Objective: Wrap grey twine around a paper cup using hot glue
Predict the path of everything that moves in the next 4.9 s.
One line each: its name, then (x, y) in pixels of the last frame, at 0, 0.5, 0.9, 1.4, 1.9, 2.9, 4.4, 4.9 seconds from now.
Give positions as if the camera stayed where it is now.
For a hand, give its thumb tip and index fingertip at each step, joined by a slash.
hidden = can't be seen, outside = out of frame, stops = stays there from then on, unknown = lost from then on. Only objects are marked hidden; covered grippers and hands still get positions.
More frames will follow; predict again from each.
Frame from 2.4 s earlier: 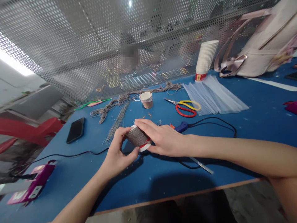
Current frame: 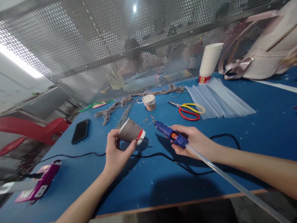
paper cup wrapped in grey twine: (131, 132) (136, 133) (136, 133) (136, 133) stops
blue hot glue gun: (171, 134) (168, 144) (167, 149) (168, 144) (169, 143) (168, 151) (173, 141) (173, 139)
left hand: (134, 140)/(124, 134) (139, 142)/(130, 138) (140, 142)/(130, 139) (139, 142)/(129, 140) (138, 143)/(127, 140) (139, 143)/(130, 139) (138, 147)/(125, 141) (138, 147)/(125, 141)
right hand: (174, 148)/(167, 138) (167, 155)/(172, 155) (166, 159)/(174, 158) (167, 153)/(175, 154) (169, 153)/(177, 154) (168, 159)/(177, 158) (170, 152)/(182, 157) (171, 153)/(180, 155)

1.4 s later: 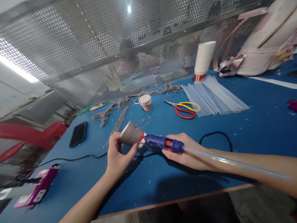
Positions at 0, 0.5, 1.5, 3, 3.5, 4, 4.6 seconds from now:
blue hot glue gun: (163, 143) (164, 143) (163, 150) (167, 140) (167, 139) (167, 139) (169, 135)
left hand: (135, 143)/(125, 141) (135, 144)/(123, 141) (136, 144)/(127, 141) (135, 147)/(122, 143) (135, 147)/(122, 142) (135, 147)/(121, 143) (134, 147)/(118, 143)
right hand: (163, 153)/(171, 153) (165, 153)/(172, 153) (164, 158)/(173, 157) (165, 152)/(177, 156) (166, 152)/(175, 154) (166, 152)/(177, 156) (167, 146)/(176, 148)

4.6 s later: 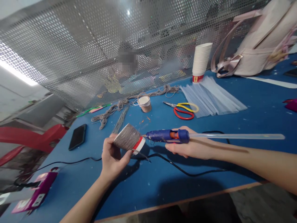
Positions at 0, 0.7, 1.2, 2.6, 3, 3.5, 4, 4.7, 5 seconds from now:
blue hot glue gun: (167, 136) (159, 133) (176, 130) stops
left hand: (133, 148)/(117, 145) (129, 144)/(118, 143) (130, 144)/(119, 144) (131, 146)/(122, 143) stops
right hand: (166, 147)/(175, 149) (162, 136)/(156, 135) (137, 146)/(141, 145) (142, 142)/(140, 142) (143, 140)/(140, 143) (140, 139)/(148, 147) (141, 139)/(147, 145) (144, 141)/(142, 144) (142, 137)/(145, 144)

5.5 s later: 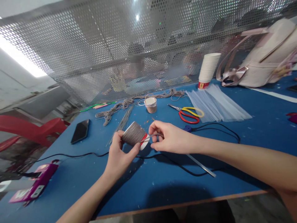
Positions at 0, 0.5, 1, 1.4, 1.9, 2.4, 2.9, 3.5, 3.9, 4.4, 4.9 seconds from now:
left hand: (137, 143)/(128, 139) (137, 143)/(129, 139) (136, 142)/(127, 139) (135, 140)/(125, 137) (135, 141)/(127, 138) (138, 144)/(130, 140) (140, 146)/(134, 142) (139, 144)/(131, 140) (139, 144)/(132, 141) (140, 146)/(133, 142) (141, 145)/(134, 143)
right hand: (151, 146)/(150, 137) (148, 136)/(154, 143) (153, 141)/(152, 135) (157, 136)/(155, 133) (153, 128)/(159, 137) (147, 124)/(156, 135) (149, 135)/(145, 139) (148, 147)/(147, 141) (149, 144)/(151, 146) (151, 147)/(152, 148) (150, 142)/(152, 146)

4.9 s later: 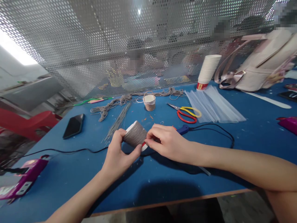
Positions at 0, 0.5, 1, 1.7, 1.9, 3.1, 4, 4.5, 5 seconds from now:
paper cup wrapped in grey twine: (136, 135) (136, 135) (134, 137) (135, 138) (134, 138) (140, 112) (132, 112) (132, 114) (131, 115)
blue hot glue gun: (181, 131) (181, 131) (181, 131) (181, 131) (181, 131) (181, 131) (181, 131) (181, 131) (173, 132)
left hand: (138, 143)/(131, 140) (138, 145)/(131, 141) (138, 143)/(128, 142) (136, 144)/(127, 141) (137, 146)/(125, 143) (137, 113)/(136, 104) (132, 117)/(124, 110) (135, 120)/(125, 113) (137, 122)/(127, 119)
right hand: (147, 140)/(150, 144) (148, 141)/(151, 143) (144, 141)/(148, 144) (144, 142)/(150, 145) (144, 143)/(150, 146) (141, 119)/(135, 105) (141, 120)/(141, 117) (143, 118)/(143, 120) (141, 128)/(141, 131)

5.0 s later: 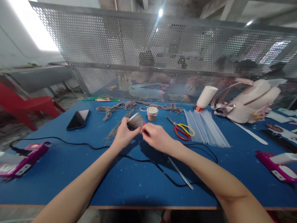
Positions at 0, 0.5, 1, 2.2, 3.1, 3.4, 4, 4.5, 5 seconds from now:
paper cup wrapped in grey twine: (136, 123) (138, 124) (144, 128) (148, 130) (148, 130) stops
blue hot glue gun: (170, 145) (163, 145) (171, 144) (174, 146) (173, 149) (173, 149) (176, 147) (174, 150) (178, 145)
left hand: (140, 129)/(132, 125) (141, 129)/(135, 127) (147, 135)/(140, 132) (151, 138)/(144, 138) (151, 139)/(144, 138) stops
right hand: (143, 135)/(142, 138) (176, 152)/(164, 145) (173, 147)/(168, 143) (167, 152)/(174, 157) (167, 155)/(174, 159) (168, 156)/(174, 159) (169, 153)/(177, 158) (169, 156)/(176, 160) (171, 151)/(178, 157)

